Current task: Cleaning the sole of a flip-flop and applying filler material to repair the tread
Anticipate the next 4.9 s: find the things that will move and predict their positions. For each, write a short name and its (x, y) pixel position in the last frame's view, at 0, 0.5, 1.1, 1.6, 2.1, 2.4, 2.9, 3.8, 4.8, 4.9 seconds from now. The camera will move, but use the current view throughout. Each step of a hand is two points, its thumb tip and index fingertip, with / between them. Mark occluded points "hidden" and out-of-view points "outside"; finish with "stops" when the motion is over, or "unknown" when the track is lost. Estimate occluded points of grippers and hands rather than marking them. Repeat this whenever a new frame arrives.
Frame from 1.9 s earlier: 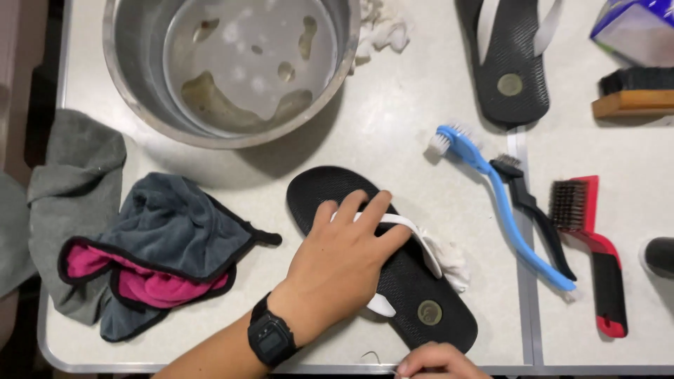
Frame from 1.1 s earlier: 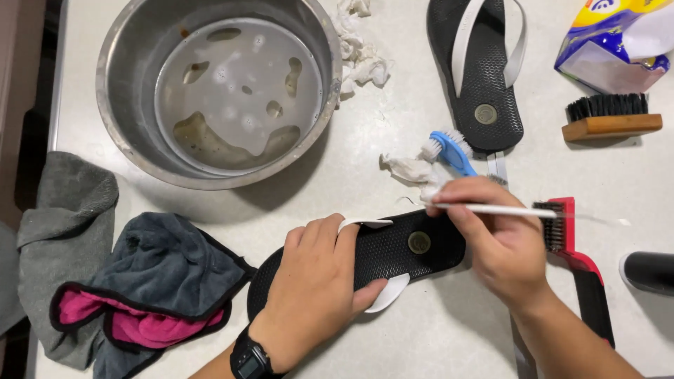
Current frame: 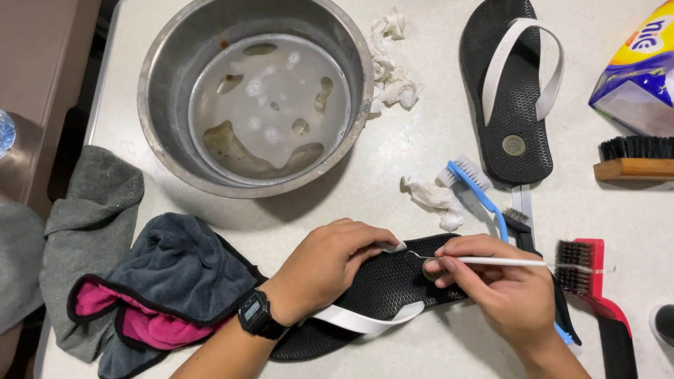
black flip-flop with white strap: (374, 290) (373, 290) (364, 289) (358, 291) (359, 290) (357, 289) (359, 289) (366, 293) stops
white-handled double-ended metal pick: (500, 261) (503, 264) (466, 277) (462, 269) (462, 268) (460, 266) (467, 265) (524, 226) (530, 228) (531, 227)
left hand: (379, 249)/(396, 244) (370, 245)/(394, 243) (352, 243)/(391, 243) (359, 239)/(391, 241) (359, 239)/(391, 242) (358, 240)/(392, 243) (362, 239)/(392, 242) (377, 285)/(400, 248) (370, 261)/(403, 250) (384, 272)/(395, 236)
right hand: (447, 259)/(444, 254) (460, 259)/(457, 259) (410, 271)/(409, 272) (413, 267)/(419, 272) (413, 266)/(421, 274) (412, 265)/(420, 273) (415, 265)/(420, 268) (490, 223)/(493, 235) (496, 227)/(499, 238) (497, 226)/(499, 238)

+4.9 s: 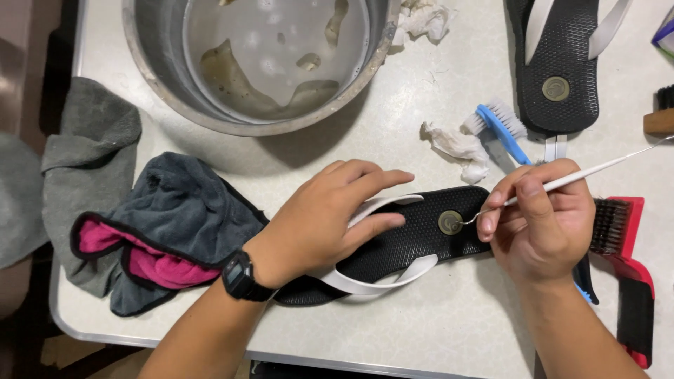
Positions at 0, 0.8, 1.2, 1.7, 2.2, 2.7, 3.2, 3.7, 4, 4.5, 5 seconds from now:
black flip-flop with white strap: (381, 245) (372, 264) (363, 285) (369, 305) (353, 318) (351, 328) (336, 335) (330, 336) (334, 335) (330, 339) (322, 346)
white-handled double-ended metal pick: (566, 179) (552, 194) (555, 197) (664, 261) (582, 316) (539, 338) (407, 344) (393, 343) (411, 349) (360, 355) (338, 377)
left hand: (396, 223)/(410, 186) (309, 322)/(255, 262) (308, 336)/(259, 277) (249, 328)/(248, 310) (214, 297)/(253, 260) (207, 314)/(257, 271) (204, 318)/(256, 276) (208, 319)/(259, 278) (207, 317)/(256, 277) (200, 329)/(257, 280) (190, 338)/(255, 281)
right hand: (526, 177)/(526, 190) (526, 184)/(525, 197) (525, 187)/(523, 200) (635, 240)/(617, 253) (536, 301)/(522, 309) (487, 321)/(478, 320) (366, 342)/(366, 335) (351, 339)/(349, 345) (371, 343)/(367, 344) (318, 351)/(314, 357) (293, 366)/(285, 371)

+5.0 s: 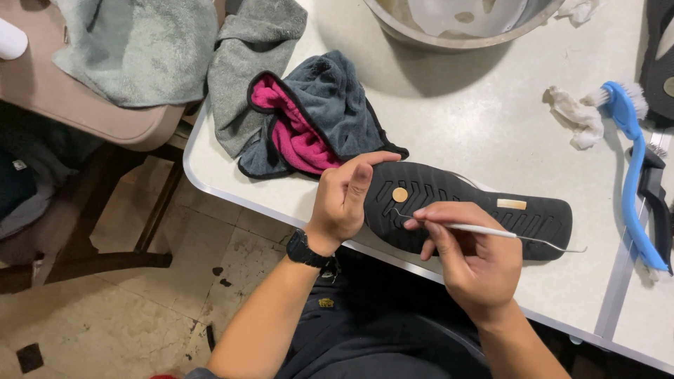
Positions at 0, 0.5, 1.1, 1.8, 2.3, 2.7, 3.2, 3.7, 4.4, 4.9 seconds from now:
white-handled double-ended metal pick: (479, 228) (500, 228) (498, 228) (497, 222) (488, 225) (495, 231) (498, 219) (481, 219) (474, 241) (476, 237)
left hand: (366, 167)/(396, 159) (368, 167)/(396, 160) (374, 165)/(396, 160) (381, 167)/(397, 161) (379, 166)/(397, 161) (379, 167)/(398, 162) (374, 165)/(390, 170) stops
right hand: (432, 220)/(426, 221) (450, 219)/(447, 218) (453, 212)/(450, 210) (451, 207)/(451, 206) (453, 207)/(455, 205) (461, 208)/(465, 206) (453, 200)/(450, 197) (442, 199)/(444, 198) (439, 216)/(441, 216) (438, 213)/(441, 212)

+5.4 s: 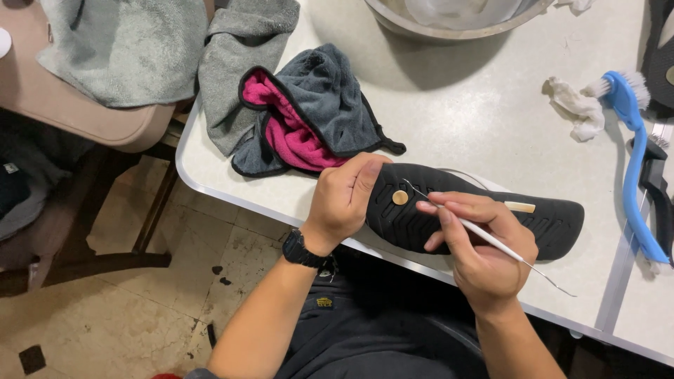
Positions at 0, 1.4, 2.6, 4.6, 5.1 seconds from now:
white-handled double-ended metal pick: (484, 236) (495, 223) (477, 246) hidden hidden
right hand: (444, 210)/(446, 212) (450, 199)/(457, 201) (435, 207)/(441, 221) unknown

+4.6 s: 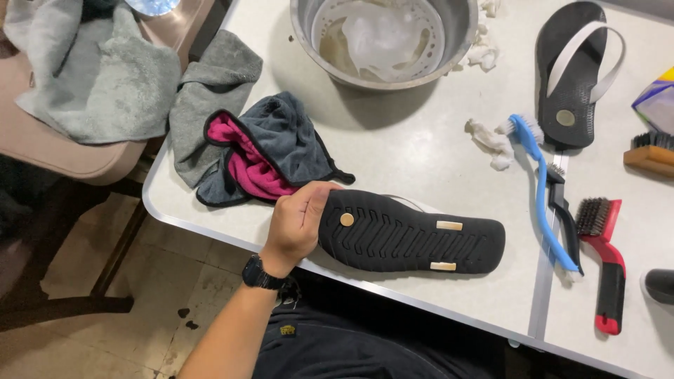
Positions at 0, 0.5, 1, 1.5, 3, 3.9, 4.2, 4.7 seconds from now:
white-handled double-ended metal pick: hidden hidden hidden (537, 358) (505, 250) (490, 241) (495, 261) (448, 256)

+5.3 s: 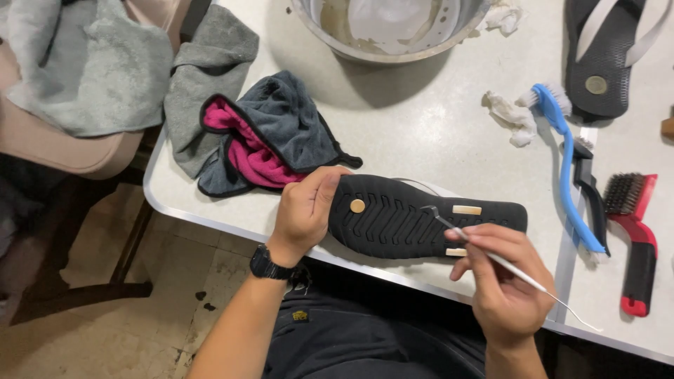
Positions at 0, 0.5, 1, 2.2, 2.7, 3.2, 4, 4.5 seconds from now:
black flip-flop with white strap: (424, 220) (424, 224) (423, 225) (433, 231) (424, 224) (419, 225) (411, 225) (411, 224)
white-handled double-ended metal pick: (508, 265) (544, 226) (529, 216) (529, 216) (529, 216) (511, 209) (537, 225) (518, 235)
left hand: (333, 180)/(351, 177) (331, 178)/(349, 177) (330, 179)/(351, 177) (332, 177)/(346, 165) (437, 274)/(445, 205) (427, 269)/(436, 204) (422, 273)/(428, 203) (421, 272)/(427, 203)
right hand: (475, 242)/(469, 242) (545, 217)/(533, 195) (561, 226)/(566, 205) (515, 258)/(516, 244) (606, 279)/(612, 267) (523, 233)/(530, 220) (489, 226)/(485, 225) (475, 225)/(470, 228)

